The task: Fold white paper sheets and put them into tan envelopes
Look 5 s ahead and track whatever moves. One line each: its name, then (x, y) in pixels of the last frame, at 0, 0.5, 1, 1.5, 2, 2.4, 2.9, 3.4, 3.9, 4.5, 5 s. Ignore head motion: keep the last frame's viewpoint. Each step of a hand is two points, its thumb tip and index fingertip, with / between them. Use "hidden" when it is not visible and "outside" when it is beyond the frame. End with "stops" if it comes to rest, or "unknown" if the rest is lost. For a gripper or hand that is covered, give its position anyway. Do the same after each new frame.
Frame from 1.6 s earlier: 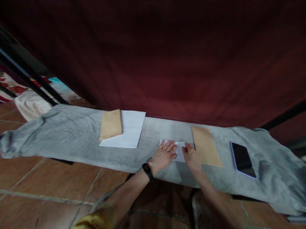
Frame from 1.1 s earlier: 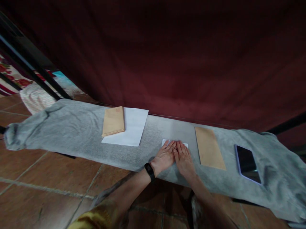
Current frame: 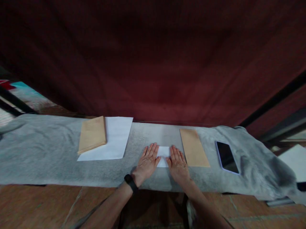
left hand: (159, 158)/(159, 147) (153, 155)/(151, 145) (159, 159)/(162, 148) (155, 157)/(153, 146) (154, 157)/(151, 147) (156, 157)/(151, 146) (167, 169)/(171, 158) (170, 177)/(173, 168) (163, 157)/(165, 150) (160, 160)/(155, 146) (160, 161)/(158, 147)
right hand: (168, 159)/(171, 149) (171, 159)/(175, 148) (162, 158)/(163, 149) (168, 159)/(172, 149) (169, 165)/(175, 152) (168, 172)/(174, 158) (173, 168)/(169, 159) (171, 158)/(170, 150) (168, 156)/(171, 146) (169, 158)/(175, 148) (163, 167)/(166, 153)

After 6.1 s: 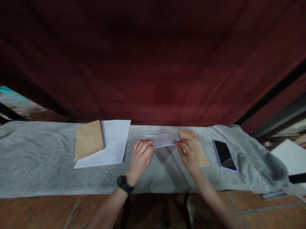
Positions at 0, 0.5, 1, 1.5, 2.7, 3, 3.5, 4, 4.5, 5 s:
folded white paper sheet: (161, 140) (159, 160) stops
left hand: (152, 149)/(155, 150) (145, 170)/(154, 169) (163, 166)/(165, 154) (165, 166)/(163, 154) (160, 165)/(162, 153) (158, 164)/(154, 150) (151, 160)/(148, 148) (166, 165)/(164, 153) (166, 166)/(162, 153) (164, 165)/(163, 153)
right hand: (178, 146)/(175, 145) (173, 170)/(171, 173) (163, 164)/(162, 153) (174, 158)/(174, 151) (163, 163)/(162, 153) (163, 164)/(165, 152) (166, 165)/(170, 153) (170, 165)/(170, 153) (171, 165)/(172, 154) (167, 166)/(167, 154)

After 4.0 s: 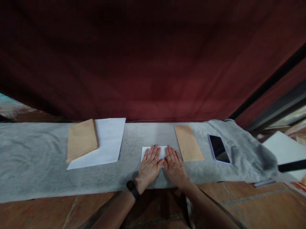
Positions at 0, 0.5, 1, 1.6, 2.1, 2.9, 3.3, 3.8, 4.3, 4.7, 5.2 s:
left hand: (162, 161)/(160, 149) (162, 162)/(158, 150) (160, 162)/(158, 150) (157, 164)/(153, 150) (151, 161)/(148, 149) (156, 163)/(152, 149) (157, 165)/(152, 150) (158, 165)/(152, 151) (157, 165)/(152, 151) (156, 162)/(155, 150) (162, 161)/(160, 149)

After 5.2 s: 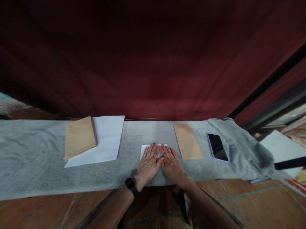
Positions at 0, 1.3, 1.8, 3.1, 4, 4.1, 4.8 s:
left hand: (161, 159)/(159, 148) (156, 160)/(153, 147) (155, 157)/(154, 145) (159, 156)/(159, 146) (148, 156)/(145, 146) (148, 156)/(145, 146) (161, 166)/(163, 152)
right hand: (164, 159)/(160, 149) (165, 160)/(165, 148) (165, 160)/(165, 149) (163, 155)/(162, 145) (165, 158)/(166, 146) (165, 158)/(167, 146) (157, 159)/(157, 146)

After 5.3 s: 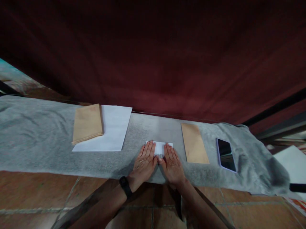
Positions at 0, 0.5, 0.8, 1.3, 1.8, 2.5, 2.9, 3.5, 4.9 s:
left hand: (154, 157)/(155, 144) (152, 155)/(149, 143) (158, 153)/(159, 140) (160, 159)/(161, 146) (155, 163)/(156, 149) (150, 144)/(151, 142) (147, 147)/(149, 135) (162, 155)/(162, 144) (160, 159)/(155, 143)
right hand: (160, 160)/(165, 146) (166, 159)/(171, 146) (167, 157)/(171, 144) (164, 158)/(167, 146) (173, 156)/(170, 146) (173, 150)/(169, 151) (170, 151)/(170, 151) (169, 149)/(169, 142) (159, 158)/(161, 145)

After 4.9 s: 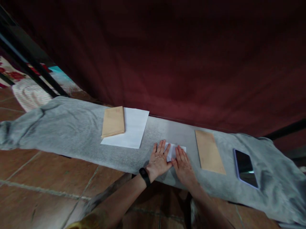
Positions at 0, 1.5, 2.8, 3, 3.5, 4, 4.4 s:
folded white paper sheet: (174, 154) (175, 154) (173, 157) (181, 139) (172, 157) stops
left hand: (174, 161)/(170, 146) (171, 155)/(169, 144) (165, 147)/(167, 146) (169, 142)/(171, 144) (158, 163)/(167, 164) (171, 161)/(176, 149) (167, 159)/(171, 148)
right hand: (174, 160)/(176, 148) (182, 157)/(185, 147) (185, 151)/(181, 146) (193, 144)/(189, 143) (187, 171)/(182, 170) (171, 156)/(174, 146) (170, 159)/(172, 148)

